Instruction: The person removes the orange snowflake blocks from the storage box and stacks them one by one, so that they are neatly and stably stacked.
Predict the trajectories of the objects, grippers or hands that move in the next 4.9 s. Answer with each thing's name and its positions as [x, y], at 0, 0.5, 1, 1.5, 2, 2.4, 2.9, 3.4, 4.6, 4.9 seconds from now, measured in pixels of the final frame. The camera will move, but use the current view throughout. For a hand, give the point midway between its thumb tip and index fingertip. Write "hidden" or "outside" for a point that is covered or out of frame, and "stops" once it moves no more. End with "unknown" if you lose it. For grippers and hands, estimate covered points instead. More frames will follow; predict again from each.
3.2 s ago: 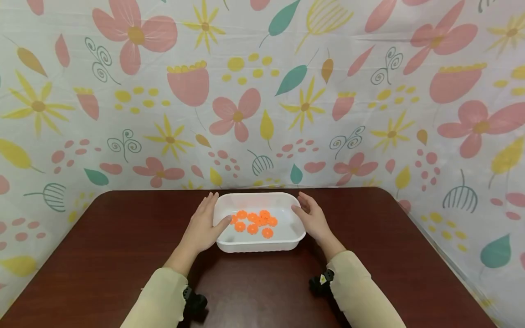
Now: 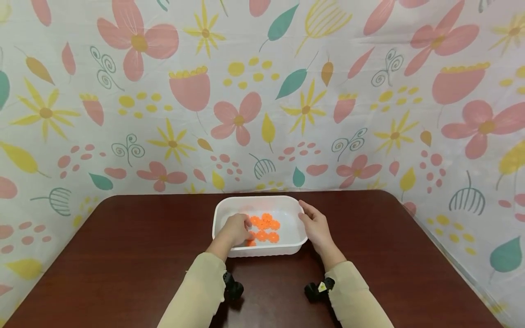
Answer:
orange snowflake block: [252, 236] [252, 238] [252, 238] [250, 236] [250, 220] [242, 214] [223, 207] [211, 208] [198, 216] [197, 220]
left hand: [261, 234] [260, 238] [261, 239] [264, 230] [261, 223] [253, 215] [233, 207] [221, 208] [205, 212] [203, 216]

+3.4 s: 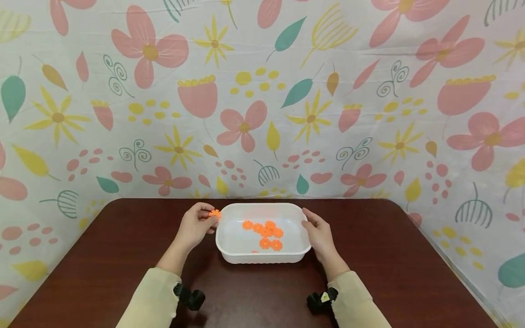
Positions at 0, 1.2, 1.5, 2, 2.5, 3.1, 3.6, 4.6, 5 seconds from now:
orange snowflake block: [215, 213] [202, 221] [200, 225] [197, 229] [195, 232] stops
left hand: [225, 214] [209, 217] [207, 221] [204, 227] [201, 228] [201, 225] [206, 216] [225, 213] [233, 213]

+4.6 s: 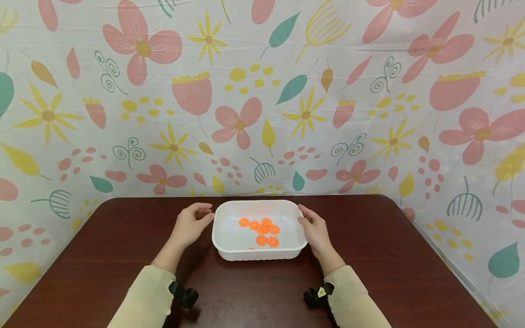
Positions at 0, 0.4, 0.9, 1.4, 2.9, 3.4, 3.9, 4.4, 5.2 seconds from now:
orange snowflake block: [252, 249] [252, 249] [252, 249] [252, 249] [255, 244] [257, 243] [255, 241] [253, 235] [248, 223]
left hand: [221, 210] [229, 210] [244, 214] [256, 221] [258, 240] [265, 242] [263, 243] [260, 233] [256, 222]

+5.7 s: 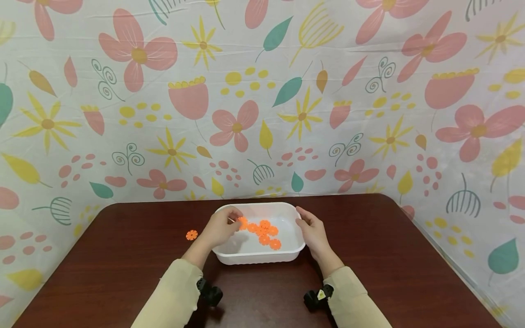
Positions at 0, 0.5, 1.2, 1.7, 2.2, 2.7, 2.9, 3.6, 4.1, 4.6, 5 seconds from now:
orange snowflake block: [242, 221] [236, 217] [228, 215] [220, 214] [215, 214] [204, 216] [200, 217] [192, 222] [189, 228] [190, 232] [191, 232]
left hand: [250, 220] [244, 215] [236, 213] [228, 211] [221, 210] [210, 213] [205, 215] [197, 220] [194, 225] [194, 229] [196, 229]

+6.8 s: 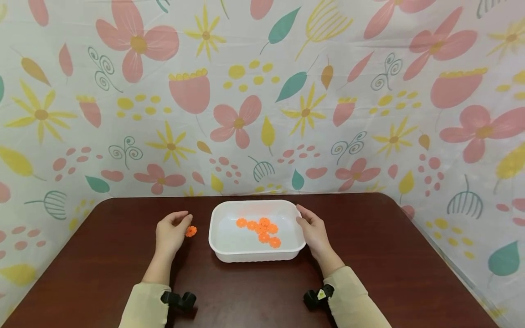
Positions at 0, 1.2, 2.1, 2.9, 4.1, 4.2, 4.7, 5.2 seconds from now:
left hand: [198, 214] [229, 205] [250, 206] [250, 219] [253, 230] [253, 230] [253, 225] [255, 217]

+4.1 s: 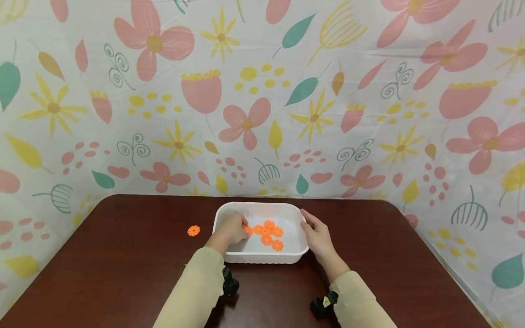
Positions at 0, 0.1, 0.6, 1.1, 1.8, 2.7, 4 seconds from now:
orange snowflake block: [248, 231] [248, 231] [249, 228] [251, 221] [246, 215] [231, 216] [208, 216]
left hand: [256, 232] [257, 232] [257, 227] [259, 219] [254, 212] [238, 212] [214, 212]

